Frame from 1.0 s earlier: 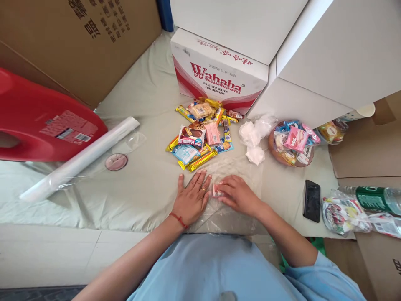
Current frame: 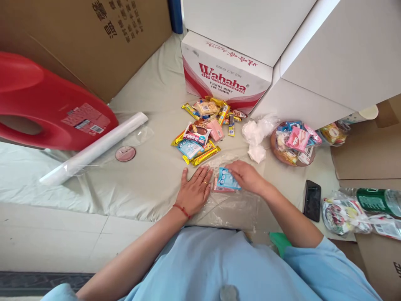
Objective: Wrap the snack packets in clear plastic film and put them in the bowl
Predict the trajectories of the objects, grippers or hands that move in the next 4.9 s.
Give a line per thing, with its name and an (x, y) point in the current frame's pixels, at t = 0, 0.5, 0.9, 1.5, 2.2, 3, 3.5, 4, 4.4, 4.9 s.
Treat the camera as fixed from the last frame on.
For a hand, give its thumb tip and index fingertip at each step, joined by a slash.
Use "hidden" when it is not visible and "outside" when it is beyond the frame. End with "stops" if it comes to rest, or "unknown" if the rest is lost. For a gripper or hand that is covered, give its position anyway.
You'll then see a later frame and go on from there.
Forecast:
blue snack packet: (228, 179) (222, 185) (224, 185) (227, 186) (227, 186) (228, 185) (223, 185) (227, 186) (227, 183) (231, 184)
clear plastic film sheet: (230, 196) (230, 196) (230, 196) (230, 196) (231, 177) (234, 181) (226, 182) (226, 185) (235, 185) (238, 186)
left hand: (209, 185)/(214, 170) (209, 184)/(213, 169) (209, 185)/(213, 171) (186, 192)/(205, 186) (194, 169)/(191, 170) (220, 188)/(226, 181) (221, 188)/(228, 185) (195, 173)/(194, 163) (211, 185)/(211, 187) (222, 200)/(232, 189)
right hand: (229, 170)/(222, 169) (223, 191)/(216, 177) (225, 192)/(219, 178) (235, 233)/(236, 202) (252, 180)/(249, 175) (227, 162)/(226, 160) (227, 190)/(223, 192) (224, 198)/(216, 198) (223, 199)/(216, 192) (246, 192)/(245, 185)

